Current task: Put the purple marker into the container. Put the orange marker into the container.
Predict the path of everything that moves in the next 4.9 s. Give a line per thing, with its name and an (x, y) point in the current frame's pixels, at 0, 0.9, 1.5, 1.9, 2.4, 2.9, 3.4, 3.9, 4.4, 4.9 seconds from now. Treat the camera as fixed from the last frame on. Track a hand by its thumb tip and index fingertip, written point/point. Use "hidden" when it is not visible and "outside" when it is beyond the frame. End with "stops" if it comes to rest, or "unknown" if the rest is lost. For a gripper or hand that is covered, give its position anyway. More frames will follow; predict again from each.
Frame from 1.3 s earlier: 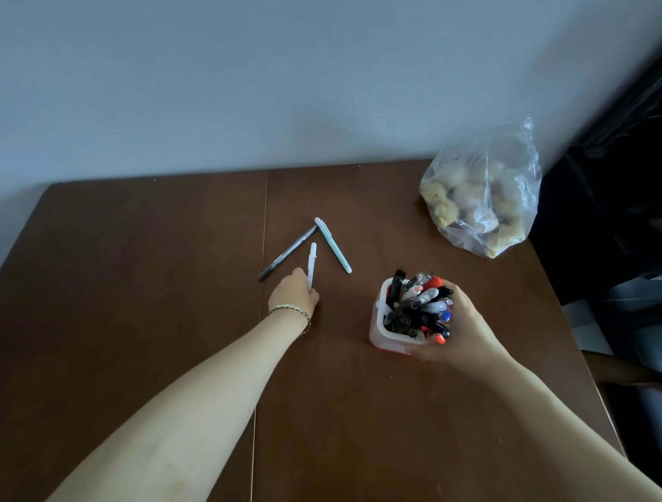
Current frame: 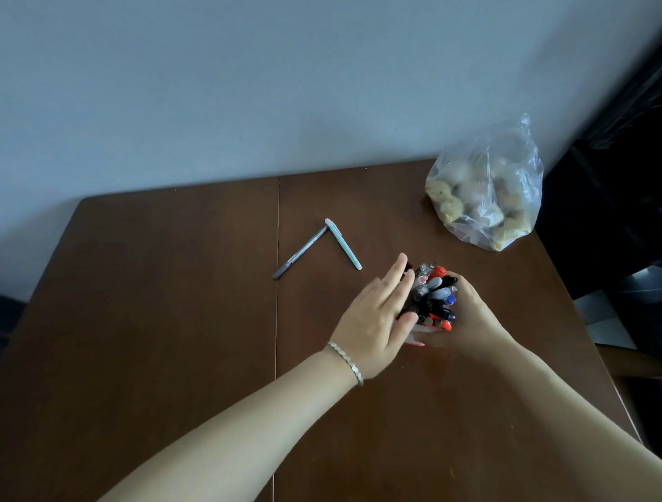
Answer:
gray pen: (301, 252) (306, 229) (349, 240) (369, 238) (400, 286) (370, 256) (390, 294) hidden hidden hidden
light blue marker: (343, 244) (343, 244) (349, 253) (359, 250) (406, 273) (398, 273) (428, 286) hidden hidden hidden
plastic container of pens: (424, 308) (416, 303) (417, 306) (417, 309) (421, 311) (415, 311) (418, 312) (437, 323) (410, 320) (297, 408)
left hand: (414, 305)/(410, 270) (303, 252)/(300, 251) (346, 261)/(344, 269) (386, 256)/(386, 261) (419, 289)/(413, 282) (370, 209)/(397, 210) (415, 285)/(402, 262) (448, 286)/(465, 264) (404, 315)/(394, 257) (274, 381)/(288, 345)
right hand: (408, 341)/(428, 276) (416, 335)/(429, 274) (410, 339)/(427, 275) (412, 342)/(427, 279) (415, 338)/(430, 275) (415, 337)/(430, 278) (417, 337)/(429, 278) (407, 332)/(427, 281) (403, 354)/(419, 291) (294, 443)/(308, 367)

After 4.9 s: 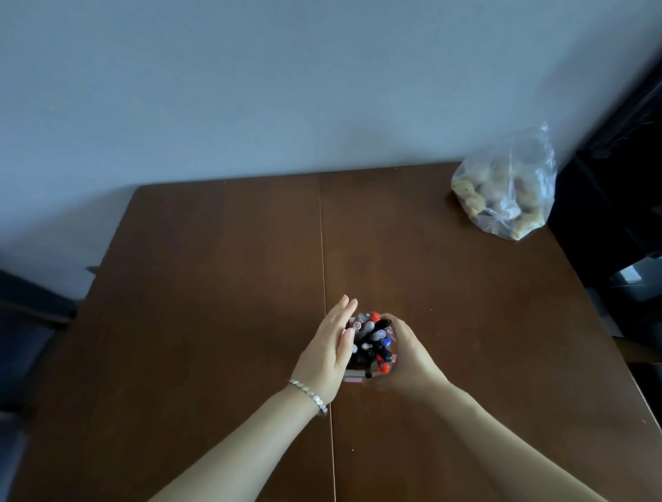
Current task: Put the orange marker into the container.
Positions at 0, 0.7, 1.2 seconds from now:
plastic container of pens: (367, 350) (333, 326) (271, 294)
left hand: (352, 324)/(360, 298) (295, 289)/(316, 308) (241, 269)/(260, 276)
right hand: (361, 382)/(371, 320) (327, 361)/(339, 302) (258, 320)/(290, 264)

